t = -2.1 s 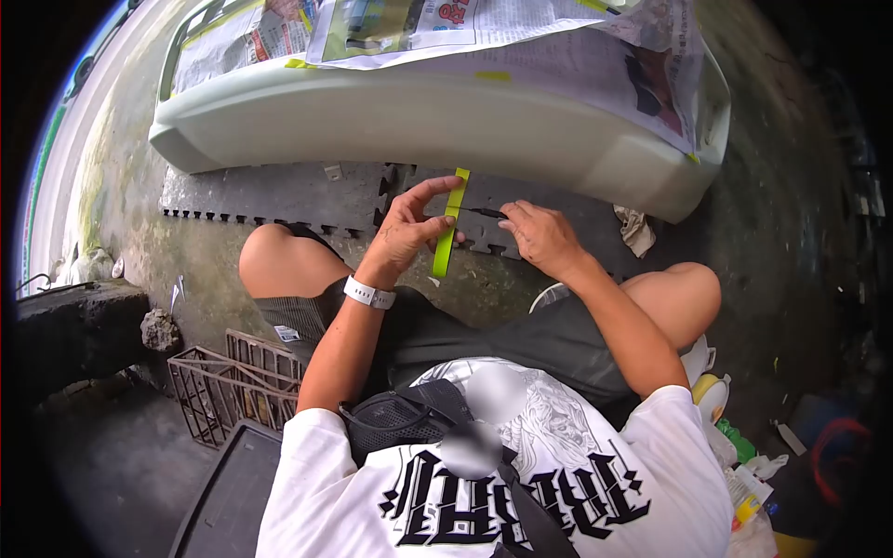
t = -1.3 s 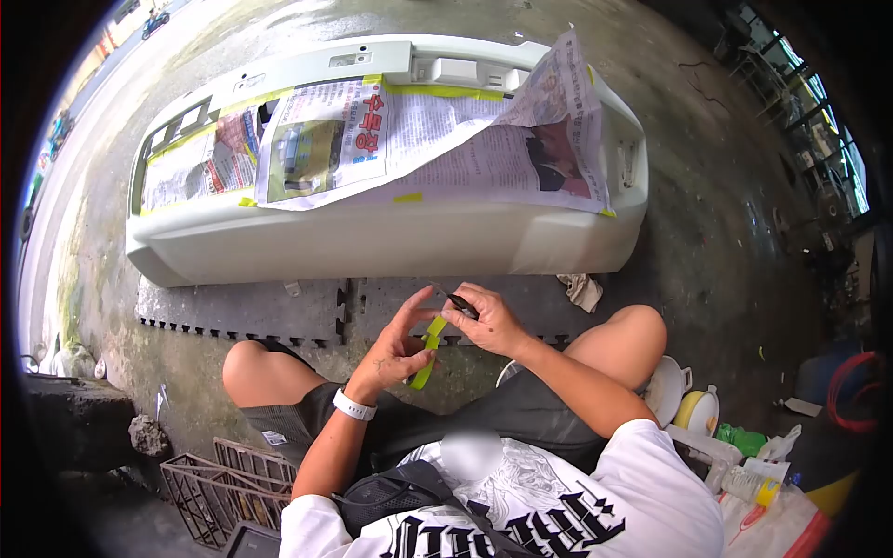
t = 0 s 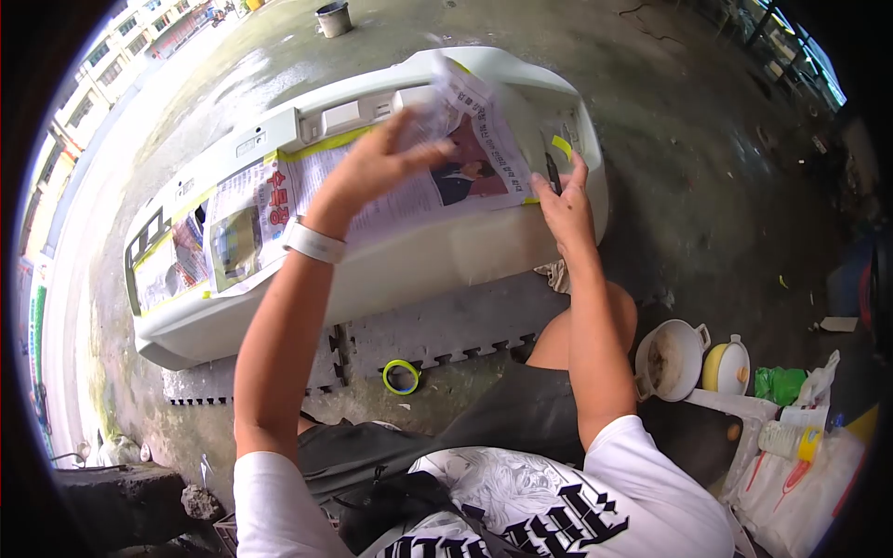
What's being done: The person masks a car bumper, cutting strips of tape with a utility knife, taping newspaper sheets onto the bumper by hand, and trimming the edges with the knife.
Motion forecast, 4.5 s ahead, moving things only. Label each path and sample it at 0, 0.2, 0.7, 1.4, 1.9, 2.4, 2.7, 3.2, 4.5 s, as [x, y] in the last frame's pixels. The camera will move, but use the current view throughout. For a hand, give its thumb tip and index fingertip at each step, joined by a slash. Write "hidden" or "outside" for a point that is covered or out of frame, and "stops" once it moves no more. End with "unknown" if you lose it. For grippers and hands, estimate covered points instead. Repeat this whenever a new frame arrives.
black utility knife: [553, 170] [571, 160] [556, 156] [563, 106] [472, 86] [476, 85] [500, 79] [477, 93] [473, 96]
newspaper sheet with red headline: [366, 193] [362, 196] [359, 193] [359, 199] [353, 202] [358, 215] [361, 221] [377, 220] [372, 228]
short yellow-green tape strip: [562, 145] [563, 148] [546, 139] [511, 111] [445, 115] [446, 109] [466, 100] [453, 116] [440, 116]
left hand: [447, 153]/[423, 120] [503, 237]/[501, 181] [512, 233]/[504, 173] [513, 239]/[512, 174] [501, 243]/[499, 185] [496, 244]/[499, 183] [496, 251]/[506, 178] [493, 241]/[515, 185] [474, 197]/[476, 186]
right hand: [533, 176]/[570, 155] [546, 163]/[568, 157] [524, 176]/[551, 146] [516, 114]/[522, 113] [441, 113]/[452, 109] [439, 111]/[453, 107] [456, 94]/[473, 96] [443, 114]/[459, 110] [437, 117]/[448, 111]

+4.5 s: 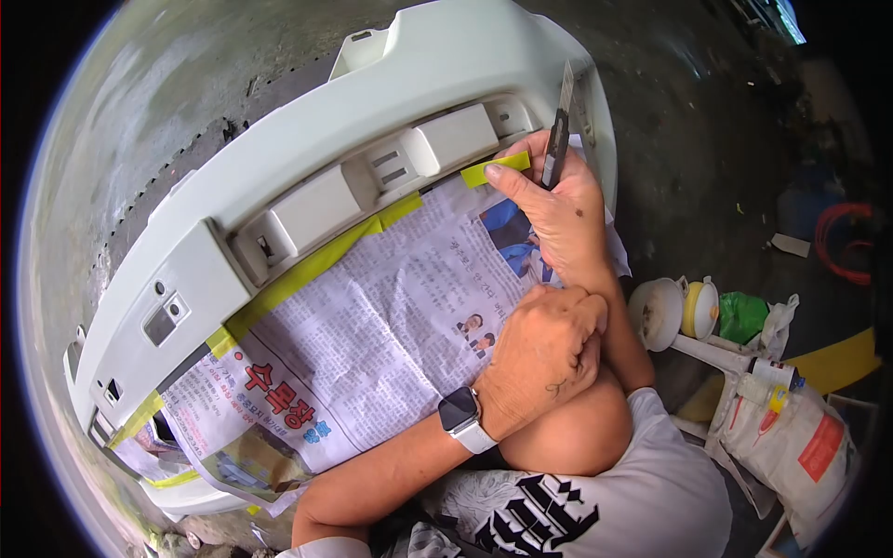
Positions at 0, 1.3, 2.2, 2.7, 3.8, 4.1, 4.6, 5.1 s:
black utility knife: [557, 139] [546, 134] [529, 141] [519, 145] [522, 143] [520, 144] [528, 143] [546, 143]
right hand: [490, 171]/[508, 159] [478, 163]/[499, 159] [470, 164]/[494, 163] [469, 166]/[498, 161] [490, 154]/[510, 167] [488, 154]/[508, 164] [487, 157]/[511, 162] [498, 157]/[518, 168]

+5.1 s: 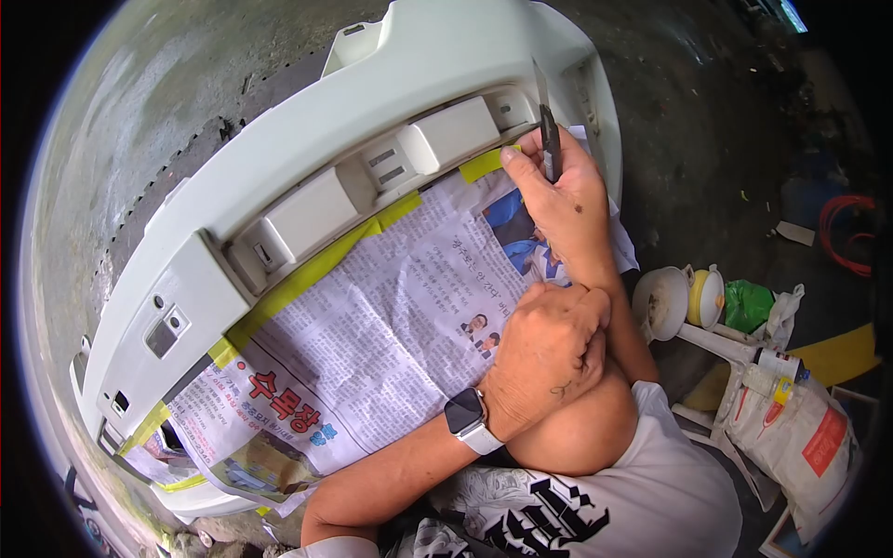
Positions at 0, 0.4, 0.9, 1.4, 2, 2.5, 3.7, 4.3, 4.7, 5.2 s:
black utility knife: [550, 135] [547, 134] [542, 132] [543, 152] [512, 135] [490, 139] [523, 121] [634, 478] [457, 460] [437, 387]
newspaper sheet with red headline: [384, 312] [383, 313] [384, 314] [383, 311] [383, 311] [384, 311] [383, 309] [343, 388] stops
left hand: [585, 327]/[599, 323] [583, 328]/[597, 321] [582, 328]/[598, 319] [585, 329]/[599, 322] [586, 329]/[599, 322] [587, 330]/[597, 322] [590, 334]/[600, 324] [534, 447]/[544, 429] [358, 482]/[354, 467] [355, 480]/[346, 467]
right hand: [500, 151]/[521, 162] [510, 145]/[518, 161] [507, 145]/[518, 160] [526, 154]/[527, 142] [495, 153]/[516, 136] [468, 166]/[513, 139] [489, 158]/[540, 120] [567, 490]/[588, 472] [452, 474]/[453, 452] [442, 400]/[447, 373]

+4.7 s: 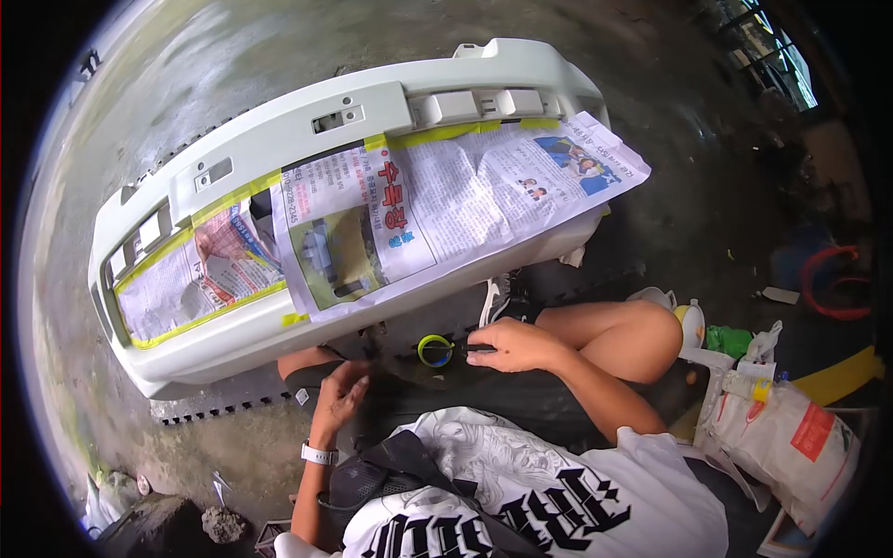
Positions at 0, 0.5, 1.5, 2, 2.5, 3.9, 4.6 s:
black utility knife: [477, 347] [450, 331] [418, 340] [420, 362] [619, 177] [617, 175] [628, 153]
left hand: [368, 378]/[368, 365] [363, 382]/[358, 368] [300, 351]/[298, 347] [278, 339]/[269, 331] [325, 296]/[285, 254] [306, 269]/[275, 226] [296, 266]/[279, 236]
right hand: [472, 357]/[473, 345] [453, 342]/[460, 322] [444, 340]/[440, 333] [432, 367]/[431, 357] [582, 173]/[608, 138] [584, 183]/[591, 177] [606, 171]/[615, 162]

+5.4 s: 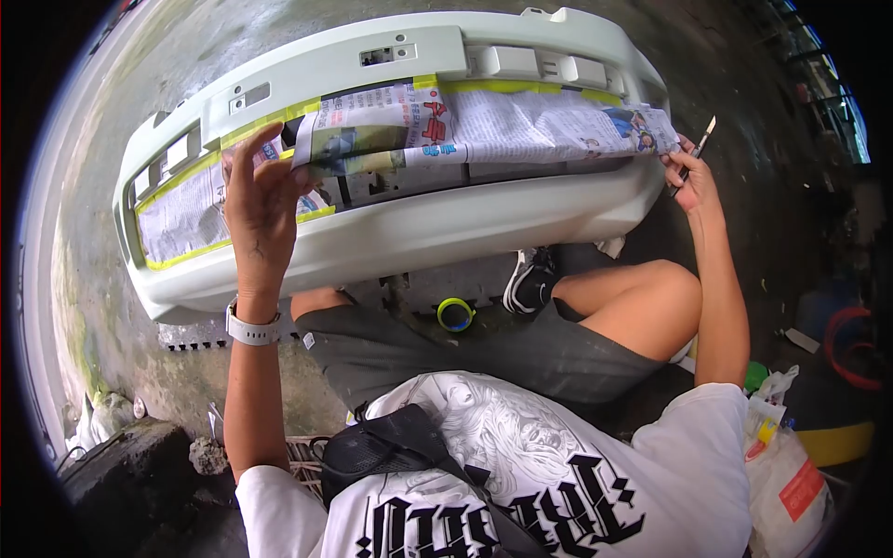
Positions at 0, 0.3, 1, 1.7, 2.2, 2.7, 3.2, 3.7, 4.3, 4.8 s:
black utility knife: [694, 153] [681, 160] [678, 139] [675, 143] [662, 137] [660, 149] [659, 142] [532, 203] [463, 188] [478, 180]
left hand: [305, 173]/[283, 125] [308, 190]/[282, 148] [317, 183]/[300, 147] [319, 190]/[303, 149] [321, 197]/[307, 157] [328, 200]/[312, 159] [330, 200]/[313, 176] [325, 197]/[310, 178] [329, 195]/[314, 191] [330, 197]/[314, 188]
right hand: [670, 153]/[669, 134] [669, 147]/[663, 146] [651, 153]/[658, 150] [650, 143]/[652, 140] [634, 147]/[645, 138] [634, 159]/[647, 140] [633, 157]/[651, 132] [539, 184]/[507, 147] [484, 193]/[449, 168] [491, 189]/[462, 173]

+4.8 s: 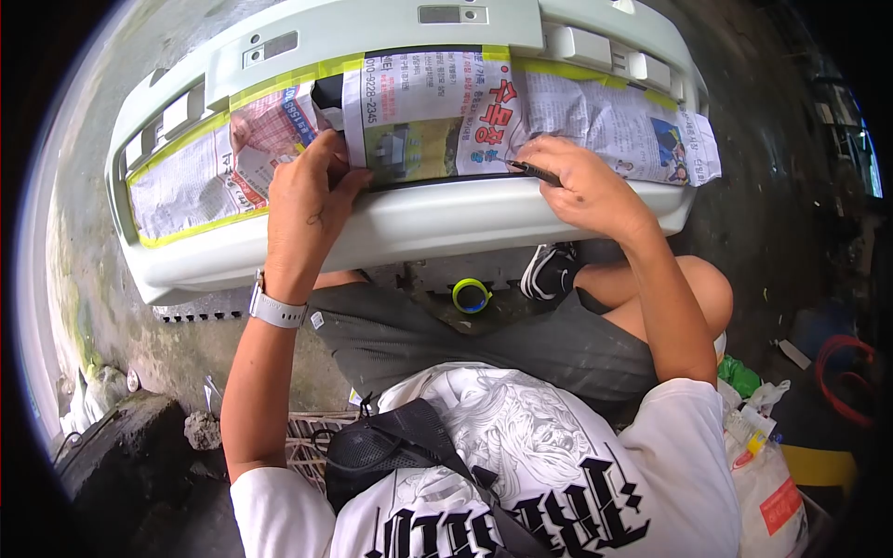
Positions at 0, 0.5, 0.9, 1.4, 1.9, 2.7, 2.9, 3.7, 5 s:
newspaper sheet with red headline: [530, 119] [524, 116] [515, 109] [517, 113] stops
left hand: [363, 173]/[344, 162] [446, 242]/[444, 169] [438, 253]/[441, 173] [339, 193]/[324, 165] [354, 180]/[344, 166] [363, 170]/[343, 152] [368, 183]/[354, 172] [368, 181]/[354, 177] [364, 169]/[349, 172]

